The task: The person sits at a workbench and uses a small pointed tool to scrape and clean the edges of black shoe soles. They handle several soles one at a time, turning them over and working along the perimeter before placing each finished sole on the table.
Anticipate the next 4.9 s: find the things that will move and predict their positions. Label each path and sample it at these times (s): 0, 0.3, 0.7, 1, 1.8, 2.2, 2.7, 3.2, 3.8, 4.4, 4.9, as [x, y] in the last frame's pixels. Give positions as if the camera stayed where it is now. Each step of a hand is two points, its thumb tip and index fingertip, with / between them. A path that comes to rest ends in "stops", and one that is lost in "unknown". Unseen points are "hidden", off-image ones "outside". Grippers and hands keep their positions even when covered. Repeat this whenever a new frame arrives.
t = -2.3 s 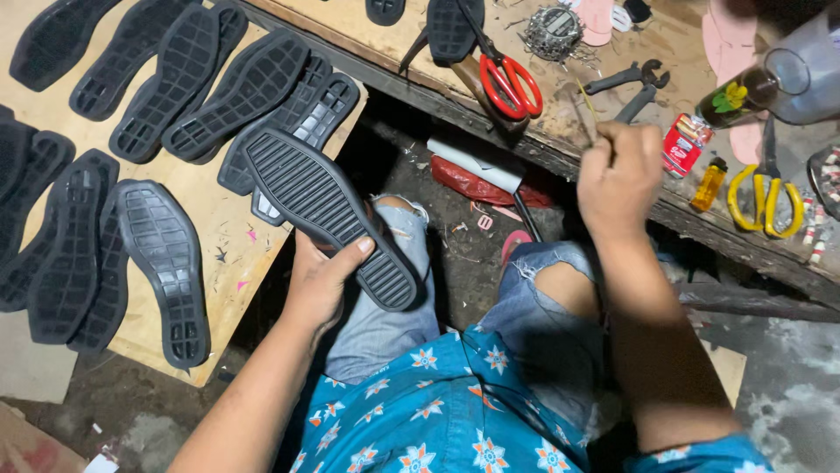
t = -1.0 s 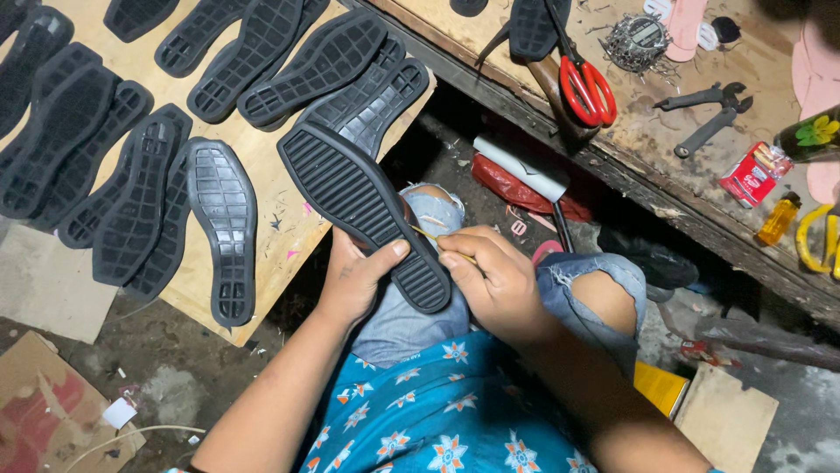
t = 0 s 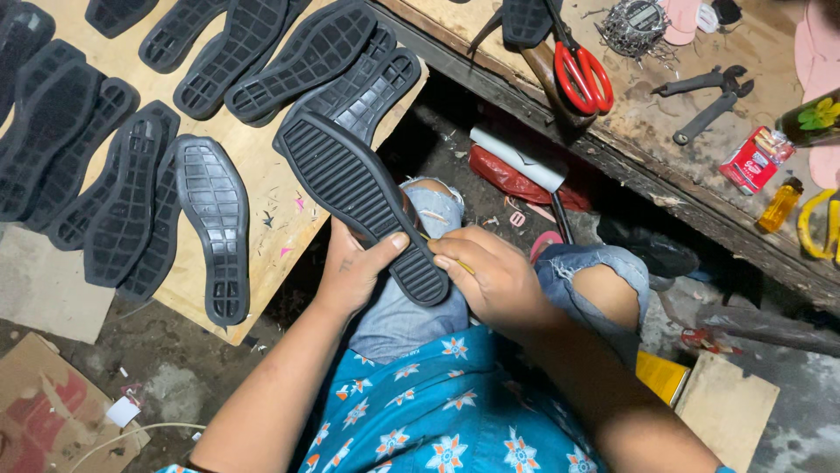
black ribbed shoe sole: [364, 206] [363, 203] [357, 207] [361, 207] [370, 192] [377, 182] [388, 178] [400, 179] stops
thin yellow pointed tool: [450, 255] [448, 257] [456, 281] [462, 272] [467, 255] [477, 242] [477, 264] [485, 269] [477, 280] [467, 288] [438, 263]
black shoe upper with pink insole: [407, 210] [406, 207] [399, 210] [403, 210] hidden hidden hidden hidden [372, 171] [372, 180] [368, 184]
left hand: [404, 238]/[384, 199] [405, 238]/[374, 192] [399, 243]/[380, 199] [400, 243]/[388, 202] [400, 219]/[387, 183] [406, 201]/[393, 173] [416, 196]/[400, 170] [426, 194]/[410, 169] [430, 193]/[410, 168] [437, 199]/[394, 172] [434, 202]/[387, 180]
right hand: [440, 263]/[434, 247] [437, 270]/[433, 254] [454, 293]/[446, 275] [457, 283]/[449, 266] [459, 264]/[451, 253] [469, 252]/[463, 245] [473, 272]/[466, 263] [479, 277]/[473, 268] [471, 286]/[464, 274] [459, 298]/[455, 282] [435, 281]/[429, 259]

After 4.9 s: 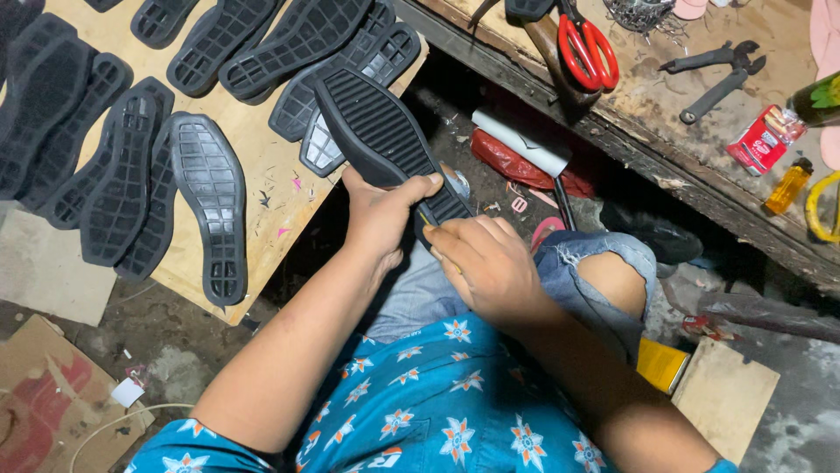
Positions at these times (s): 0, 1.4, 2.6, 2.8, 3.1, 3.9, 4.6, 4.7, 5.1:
black ribbed shoe sole: [398, 152] [429, 154] [440, 144] [438, 158] [445, 178] [448, 226] [463, 233] [461, 233] [453, 229]
thin yellow pointed tool: [438, 239] [459, 228] [438, 189] [468, 223] [504, 184] [542, 226] [529, 245] stops
black shoe upper with pink insole: [367, 160] [404, 171] [410, 168] [410, 174] [409, 188] [413, 196] [441, 195] [438, 197] [423, 191]
left hand: [435, 178]/[387, 157] [465, 208]/[399, 148] [462, 207]/[408, 147] [464, 214]/[409, 146] [454, 246]/[428, 150] [463, 235]/[455, 177] [491, 245]/[480, 188] [491, 247]/[480, 188] [471, 244]/[459, 180]
right hand: [436, 257]/[429, 234] [457, 234]/[450, 218] [439, 206]/[435, 187] [465, 219]/[458, 209] [467, 193]/[479, 136] [512, 246]/[503, 193] [514, 253]/[514, 227] stops

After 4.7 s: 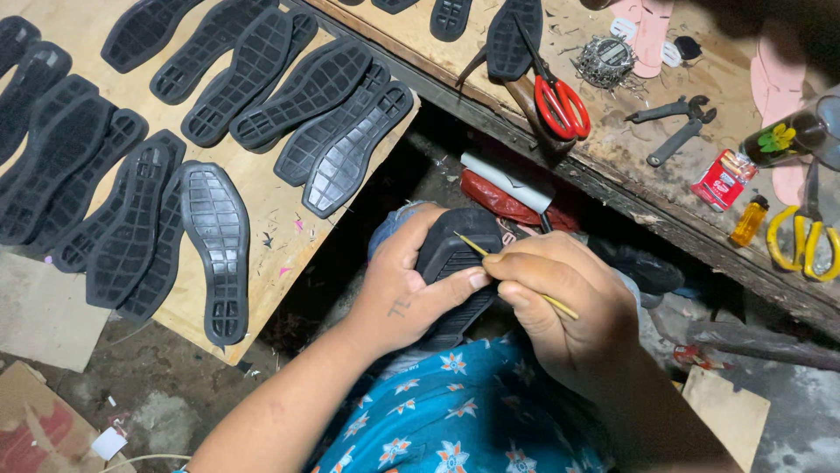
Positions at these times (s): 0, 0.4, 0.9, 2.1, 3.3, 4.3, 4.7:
black ribbed shoe sole: [458, 268] [451, 264] [443, 266] [365, 273] [354, 264] [354, 260] [391, 246]
thin yellow pointed tool: [514, 275] [518, 273] [511, 271] [412, 273] [416, 283] [418, 283] [502, 271]
black shoe upper with pink insole: [437, 236] [424, 232] [416, 231] [384, 242] [379, 235] [382, 235] [400, 201]
left hand: [485, 279]/[474, 229] [467, 277]/[455, 222] [460, 279]/[447, 228] [345, 255]/[337, 224] [318, 235]/[318, 215] [317, 228]/[319, 207] [372, 199]/[368, 182]
right hand: [504, 284]/[500, 265] [508, 282]/[504, 264] [503, 277]/[500, 259] [427, 321]/[421, 291] [430, 331]/[420, 301] [428, 326]/[421, 300] [498, 284]/[498, 265]

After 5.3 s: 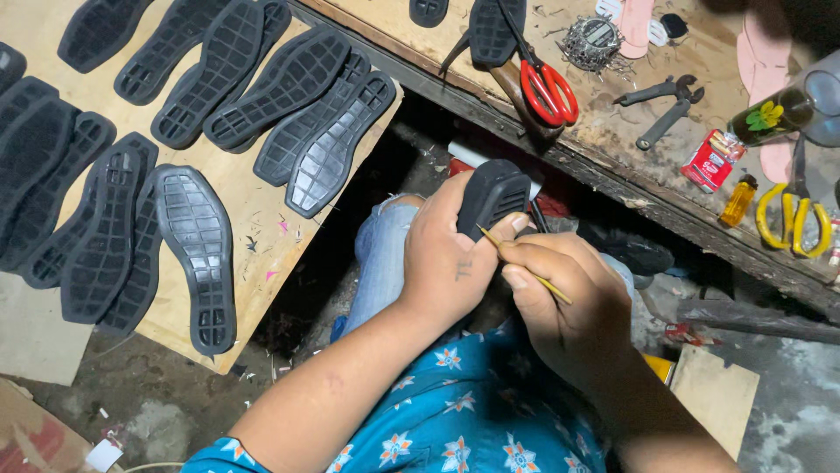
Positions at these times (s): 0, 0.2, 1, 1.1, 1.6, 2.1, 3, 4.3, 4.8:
black ribbed shoe sole: [507, 204] [516, 207] [514, 223] [507, 227] [501, 244] [524, 239] [524, 237] [543, 280] [552, 310]
thin yellow pointed tool: [522, 264] [527, 265] [587, 261] [578, 262] [550, 265] [566, 259] [571, 261] [614, 247] [630, 299]
black shoe upper with pink insole: [479, 197] [489, 200] [490, 214] [482, 218] [480, 229] [505, 228] [502, 230] [514, 264] [541, 283]
left hand: [522, 219]/[499, 178] [528, 222]/[503, 183] [530, 240]/[511, 193] [523, 248]/[506, 199] [517, 262]/[501, 209] [540, 252]/[527, 211] [531, 253]/[523, 210] [480, 347]/[473, 252] [492, 340]/[507, 265]
right hand: [513, 268]/[512, 250] [515, 267]/[514, 252] [593, 261]/[589, 252] [579, 242]/[576, 223] [518, 276]/[520, 228] [610, 283]/[601, 255] [562, 264]/[564, 251] [581, 256]/[594, 209] [601, 298]/[607, 273]

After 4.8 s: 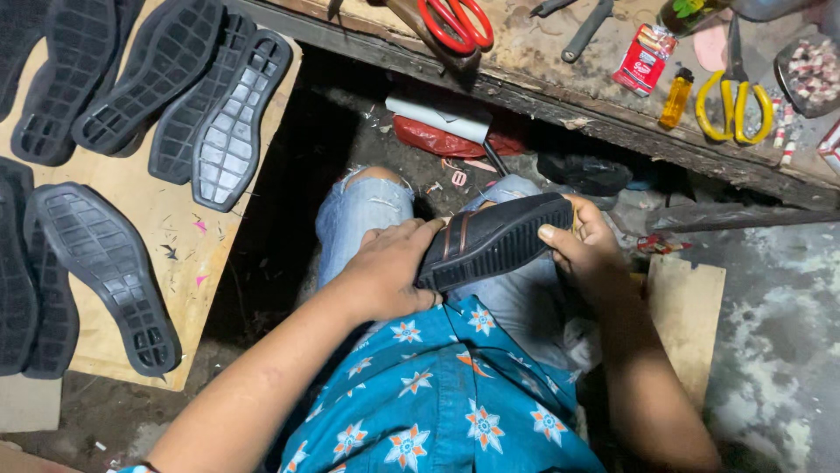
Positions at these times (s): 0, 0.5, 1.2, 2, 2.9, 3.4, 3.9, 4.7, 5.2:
black ribbed shoe sole: [496, 255] [518, 240] [527, 234] [528, 236] [529, 242] [531, 239] [529, 247] [515, 301] [515, 301]
thin yellow pointed tool: [575, 226] [565, 236] [515, 244] [544, 229] [547, 237] [552, 233] [579, 249] [573, 231] [553, 224]
black shoe upper with pink insole: [480, 230] [489, 229] [493, 226] [496, 226] [498, 228] [499, 227] [502, 224] [505, 255] [501, 256]
left hand: [438, 300]/[440, 218] [507, 260]/[497, 207] [509, 255]/[500, 207] [511, 254]/[501, 208] [514, 260]/[502, 213] [513, 259]/[504, 212] [519, 268]/[504, 214] [509, 281]/[519, 232] [504, 283]/[511, 230]
right hand: [546, 231]/[549, 204] [530, 250]/[536, 212] [535, 257]/[526, 249] [567, 246]/[559, 240] [578, 243]/[561, 238] [579, 244]/[568, 241] [557, 244]/[561, 231] [547, 244]/[538, 234] [526, 247]/[532, 244]

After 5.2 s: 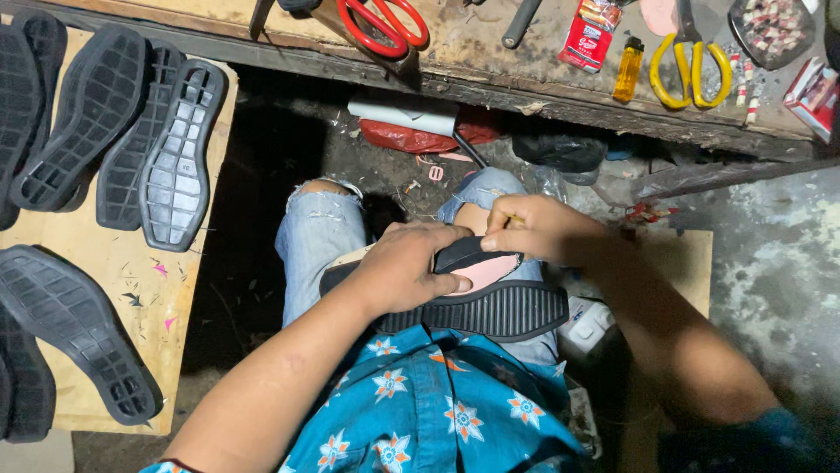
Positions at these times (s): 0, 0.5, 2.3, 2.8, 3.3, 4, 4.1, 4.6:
black ribbed shoe sole: [475, 311] [475, 311] [486, 297] [444, 277] [454, 270] [381, 302] [381, 302] [376, 258]
thin yellow pointed tool: [512, 221] [544, 256] hidden hidden outside [467, 305] [448, 314] [419, 235]
black shoe upper with pink insole: [462, 261] [456, 232] outside hidden hidden hidden hidden hidden
black shoe upper with pink insole: hidden hidden hidden hidden outside [375, 198] [336, 233] [202, 317]
left hand: [465, 291]/[467, 234] [455, 259]/[448, 203] [439, 292]/[436, 276] [392, 270]/[388, 265] [402, 263]/[394, 261] [273, 214]/[321, 177] [245, 211]/[286, 181] [136, 309]/[163, 276]
right hand: [488, 248]/[495, 244] [519, 269]/[527, 263] outside unknown

